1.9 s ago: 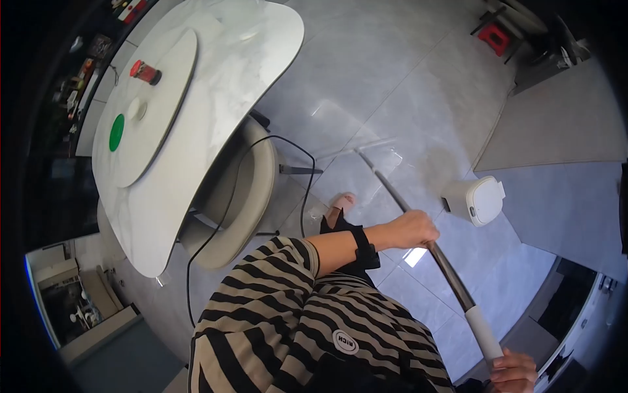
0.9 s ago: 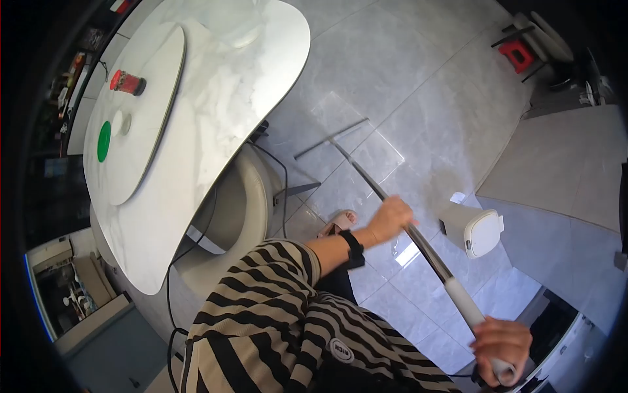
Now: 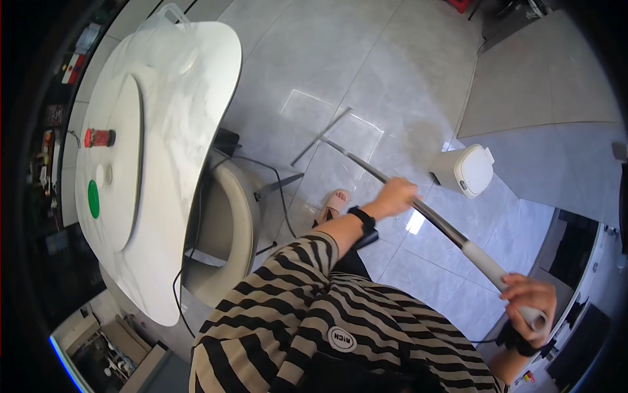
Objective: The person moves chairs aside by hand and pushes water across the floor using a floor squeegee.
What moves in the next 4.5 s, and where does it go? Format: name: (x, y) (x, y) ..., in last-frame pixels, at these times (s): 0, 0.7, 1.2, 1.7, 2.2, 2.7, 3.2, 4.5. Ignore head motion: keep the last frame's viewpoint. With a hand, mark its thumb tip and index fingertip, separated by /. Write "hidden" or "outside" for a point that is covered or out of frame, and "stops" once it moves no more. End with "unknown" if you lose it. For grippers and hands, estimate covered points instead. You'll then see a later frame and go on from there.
floor squeegee with metal pole and white grip: (417, 204) (398, 128) (386, 318) (407, 367) (468, 309) (474, 233) (457, 332) outside
white lidded trash bin: (464, 171) (464, 171) (464, 171) (464, 171) (520, 212) (455, 77) stops
left hand: (420, 198)/(407, 197) (374, 121)/(386, 104) (379, 289)/(379, 284) (403, 338)/(402, 335) (457, 289)/(457, 280) (458, 210)/(456, 210) (437, 320)/(439, 312) (335, 373)/(339, 372)
right hand: (510, 312)/(512, 308) (430, 191)/(431, 184) outside outside outside (472, 310)/(477, 309) outside outside

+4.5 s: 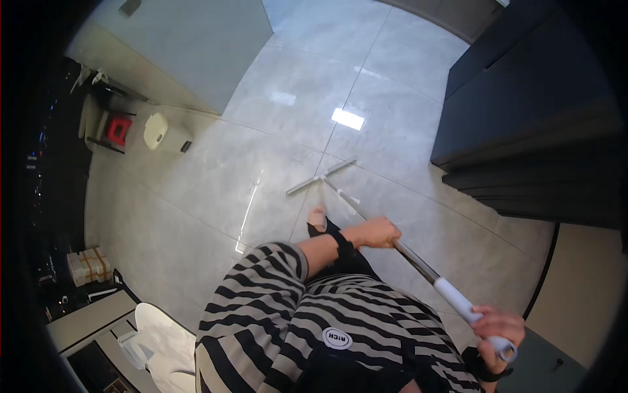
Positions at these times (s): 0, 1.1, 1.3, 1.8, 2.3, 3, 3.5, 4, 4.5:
floor squeegee with metal pole and white grip: (402, 248) (400, 127) (440, 199) (475, 232) (417, 126) (465, 318) (430, 205) (426, 216) (496, 341)
left hand: (391, 245)/(388, 239) (379, 135)/(385, 126) (415, 198)/(415, 193) (441, 221)/(444, 213) (397, 124)/(403, 112) (443, 313)/(444, 307) (398, 187)/(401, 183) (399, 205)/(400, 193) (478, 329)/(478, 323)
right hand: (481, 345)/(483, 334) (449, 166)/(449, 159) (499, 273)/(500, 271) (535, 321)/(539, 315) (444, 155)/(446, 152) (503, 392)/(506, 385) (484, 264)/(483, 262) (472, 269)/(470, 269) (526, 386)/(525, 385)

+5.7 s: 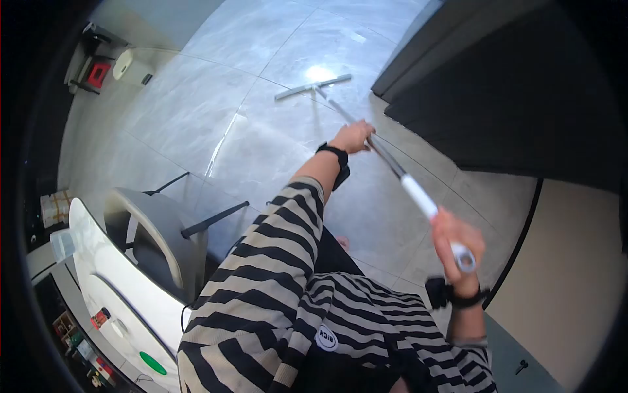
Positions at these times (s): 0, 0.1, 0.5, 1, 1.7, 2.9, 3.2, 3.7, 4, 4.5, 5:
floor squeegee with metal pole and white grip: (383, 154) (401, 199) (435, 309) (277, 173) (189, 121) (418, 291) (273, 121) (241, 76) (339, 167) (422, 316) (379, 301)
beige dining chair with black legs: (157, 241) (157, 241) (157, 241) (157, 241) (157, 241) (157, 241) (157, 241) (157, 241) (157, 241) (157, 241) (150, 226)
left hand: (367, 147)/(372, 132) (385, 183)/(387, 176) (424, 289)/(426, 284) (293, 152)/(291, 146) (214, 123)/(206, 110) (398, 253)/(398, 246) (282, 117)/(278, 104) (259, 88)/(255, 69) (332, 155)/(330, 144) (416, 295)/(424, 277) (183, 270)/(162, 263)
right hand: (441, 240)/(439, 237) (459, 312)/(458, 311) outside (380, 332)/(396, 300) (185, 143)/(186, 141) (491, 385)/(493, 381) (319, 173)/(308, 166) (243, 92)/(244, 88) (401, 269)/(400, 262) outside (519, 389)/(510, 383)

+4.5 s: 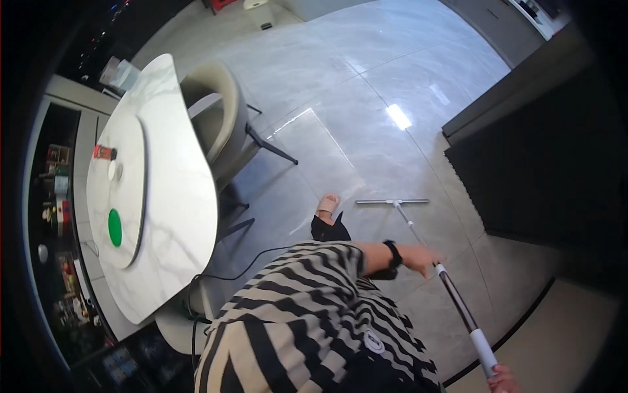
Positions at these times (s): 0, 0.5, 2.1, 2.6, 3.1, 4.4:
floor squeegee with metal pole and white grip: (442, 272) (429, 189) hidden hidden (281, 32) (311, 206)
beige dining chair with black legs: (221, 123) (218, 110) hidden (240, 36) stops
left hand: (427, 279)/(441, 264) (229, 145)/(217, 126) unknown
right hand: (501, 390)/(495, 388) (584, 249)/(568, 266) unknown

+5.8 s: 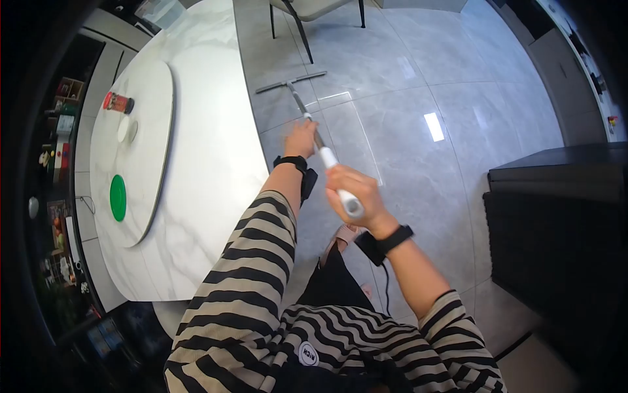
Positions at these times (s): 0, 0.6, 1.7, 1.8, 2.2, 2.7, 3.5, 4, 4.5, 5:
floor squeegee with metal pole and white grip: (318, 140) (399, 365) (324, 245) (344, 273) (393, 382) (417, 365) (369, 355) outside outside (405, 313)
left hand: (313, 140)/(316, 127) (399, 337)/(395, 333) (325, 229)/(325, 221) (337, 252)/(340, 244) (391, 350)/(393, 349) (405, 317)/(410, 316) (362, 301)/(364, 297) outside (377, 355)/(380, 353) (399, 271)/(407, 264)
right hand: (334, 192)/(337, 189) outside (333, 308)/(337, 305) (360, 337)/(363, 335) outside outside outside outside outside (390, 384)/(394, 383)

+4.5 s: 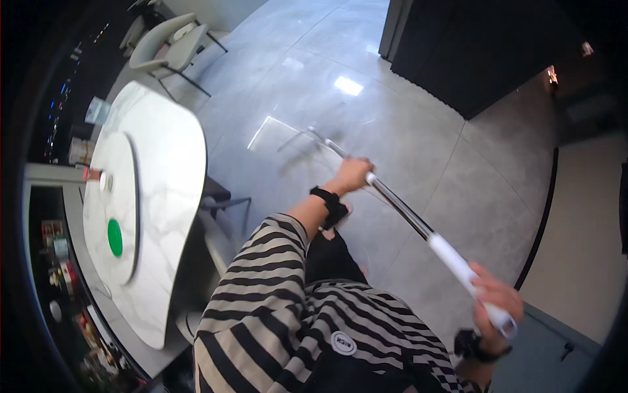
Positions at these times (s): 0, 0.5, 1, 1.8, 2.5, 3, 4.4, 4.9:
floor squeegee with metal pole and white grip: (385, 192) (326, 106) (406, 269) (437, 181) (406, 107) (447, 301) (394, 57) (483, 152)
left hand: (368, 180)/(368, 175) (322, 114)/(323, 105) (392, 254)/(392, 251) (409, 171)/(410, 168) (382, 114)/(388, 109) (428, 296)/(428, 291) (379, 72)/(378, 58) (470, 172)/(466, 166)
right hand: (476, 296)/(479, 293) (347, 127)/(348, 121) (431, 369)/(435, 368) (500, 267)/(507, 259) (444, 130)/(445, 121) outside/(479, 388) (430, 60)/(431, 56) (549, 205)/(551, 206)

